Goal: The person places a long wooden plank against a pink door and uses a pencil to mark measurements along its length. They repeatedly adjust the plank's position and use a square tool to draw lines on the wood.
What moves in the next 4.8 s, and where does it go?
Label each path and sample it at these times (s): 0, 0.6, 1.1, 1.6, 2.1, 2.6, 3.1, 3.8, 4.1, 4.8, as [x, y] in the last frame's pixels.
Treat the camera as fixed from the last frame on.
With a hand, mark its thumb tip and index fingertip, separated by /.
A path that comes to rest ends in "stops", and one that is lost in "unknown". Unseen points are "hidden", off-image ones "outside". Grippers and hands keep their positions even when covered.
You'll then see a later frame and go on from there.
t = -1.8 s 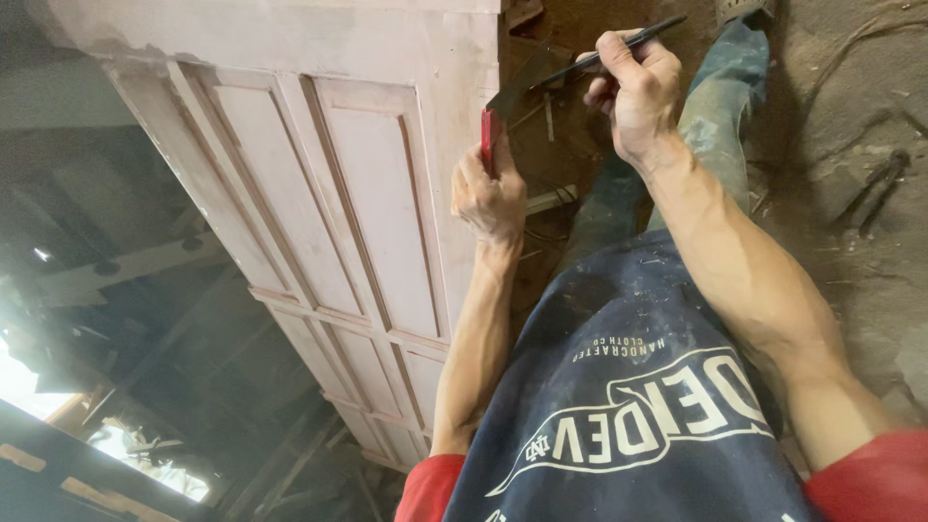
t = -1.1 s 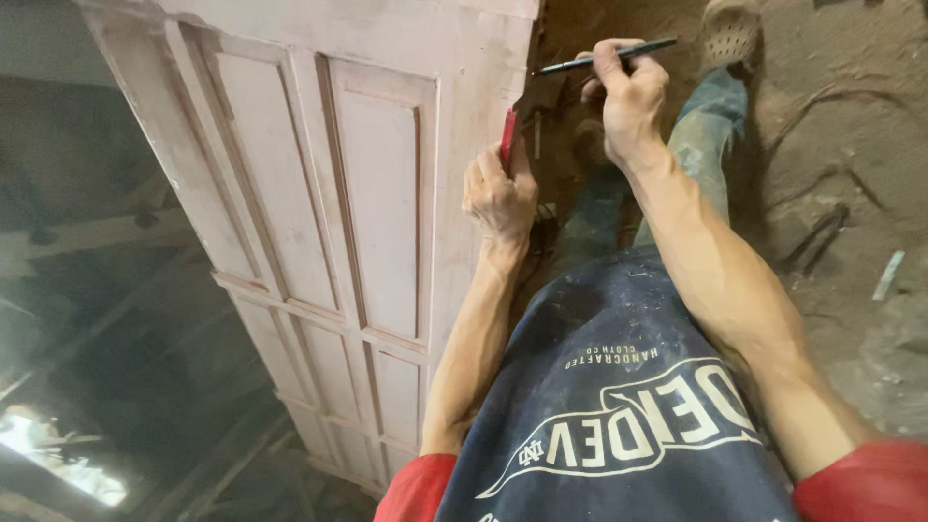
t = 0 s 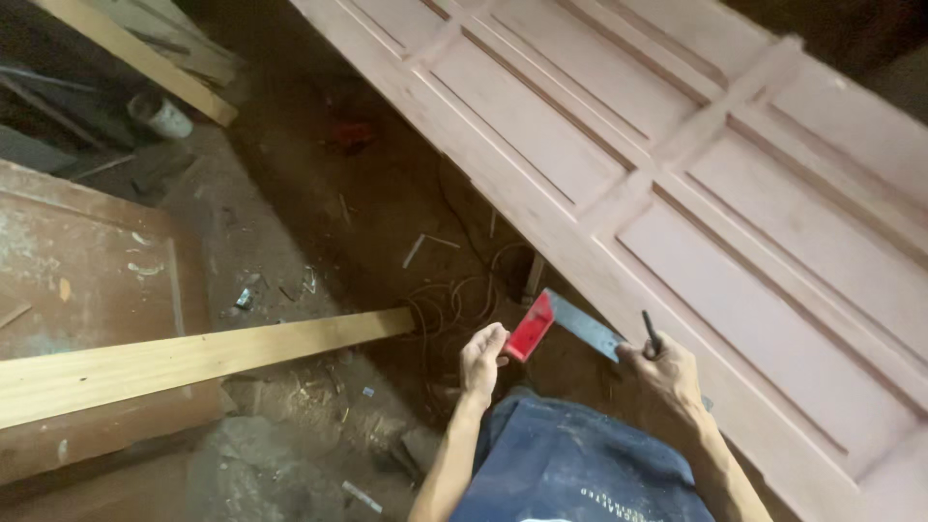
try square with red handle and steel blade: [573, 319] [669, 143] [689, 138] [683, 159] stops
black pencil: [651, 334] [711, 165] [715, 225] [670, 206] [542, 188] [404, 232] [272, 281] [327, 218] [389, 222] [594, 284]
long pale wooden plank: [160, 362] [160, 362] [160, 362] [160, 362] [160, 362] [160, 362] outside outside [288, 53] [598, 207]
left hand: [497, 329]/[500, 325] [508, 259]/[506, 264] [619, 238]/[609, 242] [579, 236]/[569, 228] [432, 267]/[420, 263] [96, 370]/[75, 419] [65, 370]/[98, 368] [163, 169]/[209, 169] [265, 123]/[292, 120] [572, 227]/[556, 173]
right hand: [623, 348]/[647, 364] [679, 175]/[689, 184] [691, 229]/[698, 244] [645, 216]/[656, 221] [522, 210]/[541, 207] [379, 246]/[392, 239] [226, 298]/[237, 287] [263, 217]/[279, 199] [354, 230]/[375, 217] [569, 255]/[576, 251]

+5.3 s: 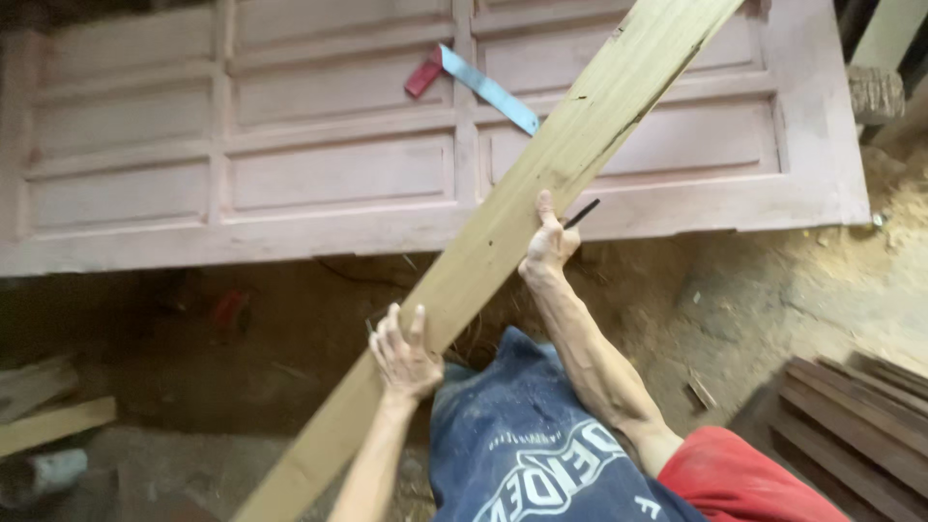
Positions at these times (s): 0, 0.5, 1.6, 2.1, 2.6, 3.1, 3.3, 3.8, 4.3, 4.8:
black pencil: [577, 218] [519, 235] [529, 199] [552, 202] [539, 211] [575, 186] [571, 175] [558, 146] [580, 174] [579, 216]
long pale wooden plank: [508, 225] [434, 236] [470, 176] [436, 175] [398, 195] [436, 170] [459, 161] [480, 148] [505, 171] [524, 195]
left hand: [431, 353]/[419, 304] [355, 292]/[358, 268] [380, 189]/[383, 162] [392, 179]/[376, 174] [412, 206]/[389, 168] [401, 146]/[413, 140] [392, 148]/[396, 140] [372, 170]/[360, 137] [375, 186]/[367, 157] [424, 233]/[420, 193]
right hand: [546, 192]/[551, 190] [482, 211]/[494, 212] [508, 181]/[509, 185] [533, 184]/[535, 184] [549, 168]/[546, 167] [584, 143]/[583, 152] [561, 139]/[569, 156] [525, 121]/[542, 154] [543, 144]/[550, 159] [548, 194]/[548, 201]

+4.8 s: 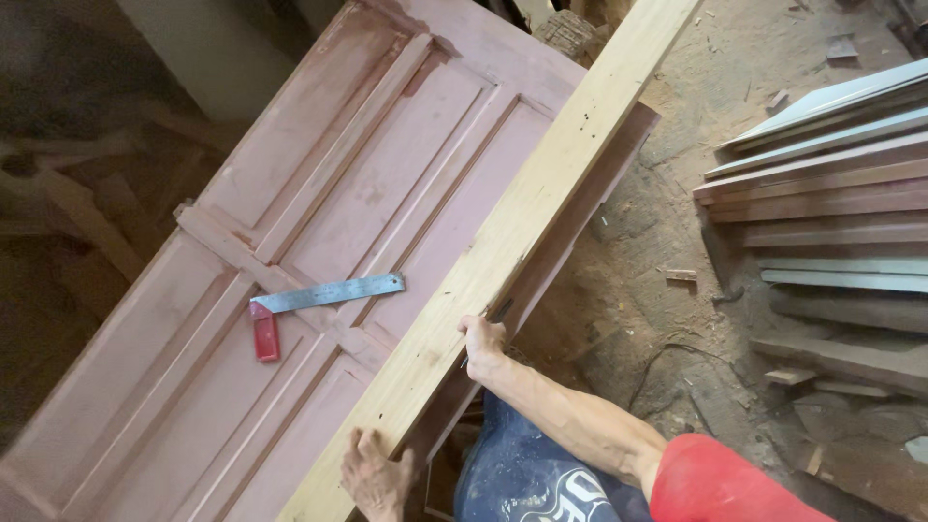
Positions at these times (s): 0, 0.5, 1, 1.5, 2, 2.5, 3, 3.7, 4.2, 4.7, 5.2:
black pencil: [500, 312] [497, 309] [485, 335] [458, 319] [428, 302] [484, 315] [455, 316] [434, 309] [463, 332] [427, 369] [361, 343]
long pale wooden plank: [442, 334] [429, 347] [398, 387] [399, 384] [343, 374] [347, 372] [366, 366] [391, 392] [413, 396] [396, 406] [353, 444]
left hand: [408, 454]/[370, 432] [399, 430]/[379, 408] [401, 438]/[376, 398] [416, 429]/[377, 376] [338, 376]/[322, 360] [356, 374]/[319, 353] [359, 401]/[320, 389] [376, 443]/[364, 429] [419, 462]/[371, 424] [366, 513]/[335, 456] outside/[299, 500]
right hand: [462, 323]/[467, 325] [462, 318]/[473, 316] [468, 308]/[475, 301] [477, 293]/[475, 290] [401, 271]/[385, 275] [455, 326]/[460, 323] [438, 335]/[447, 329] [470, 334]/[445, 294] [489, 333]/[467, 312] [456, 365]/[428, 351] [381, 374]/[375, 344]

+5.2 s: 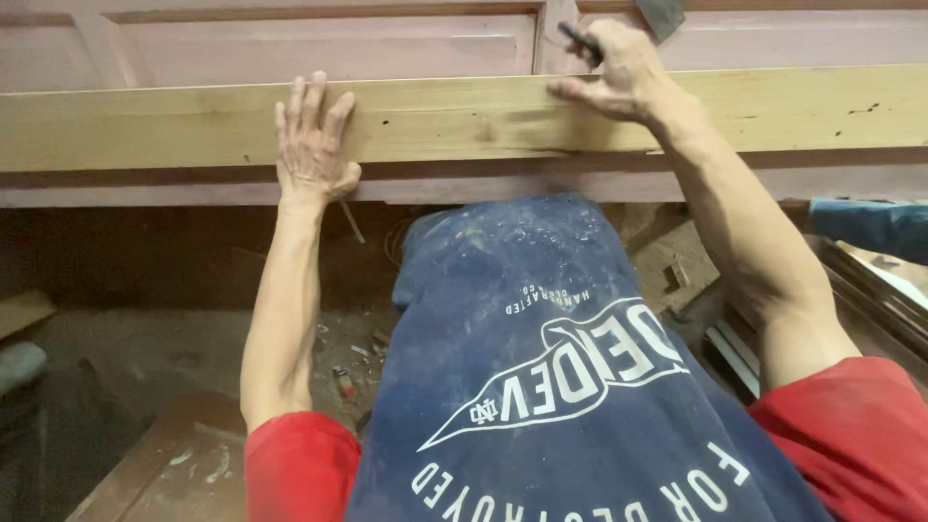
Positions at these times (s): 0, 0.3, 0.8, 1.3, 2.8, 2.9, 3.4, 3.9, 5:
black pencil: [580, 41] [629, 39] [703, 120] [697, 140] [481, 132] [469, 121] [387, 123] [356, 110] [659, 170]
long pale wooden plank: [450, 119] [464, 127] [501, 125] [525, 102] [488, 137] [452, 129] [306, 116] [253, 108] [457, 141]
left hand: [341, 166]/[345, 102] [359, 179]/[334, 129] [455, 182]/[481, 91] [443, 149]/[484, 59] [450, 146]/[469, 97] [450, 122]/[439, 91] [306, 171]/[312, 200] [271, 175]/[306, 176] [214, 159]/[243, 151]
right hand: [557, 95]/[582, 60] [602, 70]/[627, 54] [669, 123]/[695, 127] [671, 125]/[699, 144] [487, 167]/[498, 103] [478, 165]/[488, 98] [404, 173]/[400, 114] [379, 167]/[375, 106] [641, 163]/[677, 171]

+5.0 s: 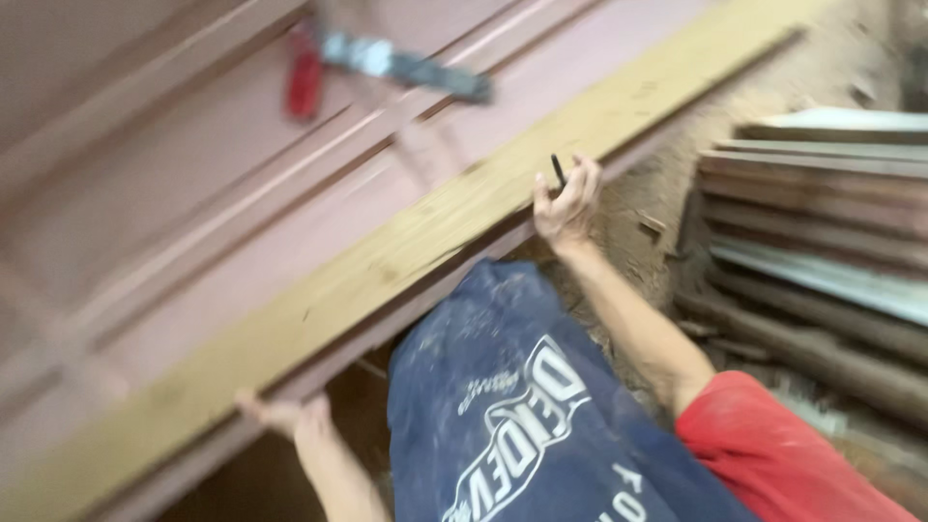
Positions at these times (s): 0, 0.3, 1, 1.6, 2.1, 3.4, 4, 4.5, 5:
black pencil: [558, 174] hidden hidden hidden hidden [395, 182] [408, 149] [475, 155] [465, 167]
long pale wooden plank: [406, 254] [408, 246] [408, 246] [408, 246] [408, 246] [354, 239] [337, 194] [361, 178] [409, 139]
pink panelled door: [304, 123] [303, 109] [303, 143] [335, 179] [311, 148] [298, 99] stops
left hand: [239, 391]/[256, 370] [243, 395]/[264, 370] [247, 389]/[263, 374] [249, 387]/[261, 357] [309, 357]/[330, 345] [355, 279]/[339, 258] [353, 203]/[297, 187] [351, 187]/[309, 181] [327, 191]/[288, 180]
right hand: [543, 178]/[571, 166] [594, 195]/[567, 199] [599, 189]/[568, 177] [597, 184]/[554, 165] [547, 171]/[518, 175] [430, 227]/[399, 183] [400, 157]/[414, 136] [480, 159]/[489, 151] [471, 155]/[488, 149]

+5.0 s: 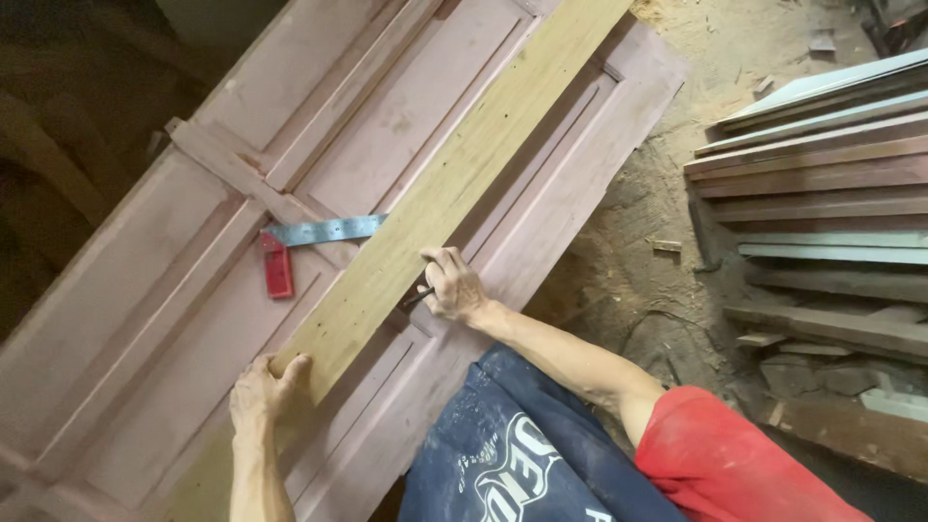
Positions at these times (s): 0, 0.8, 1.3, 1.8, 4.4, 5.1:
black pencil: [418, 299] [498, 256] [516, 260] [489, 259] [493, 284] [427, 281]
long pale wooden plank: [370, 283] [423, 304] [429, 322] [390, 339] [390, 423] [355, 388]
left hand: [304, 357]/[274, 355] [342, 421]/[330, 426] [375, 450]/[337, 383] [357, 441]/[330, 387] [344, 468]/[342, 466] [378, 447]/[312, 396]
right hand: [421, 286]/[433, 277] [463, 259]/[486, 275] [481, 271]/[500, 283] [475, 282]/[485, 273] [475, 291]/[471, 266] [441, 307]/[436, 268]

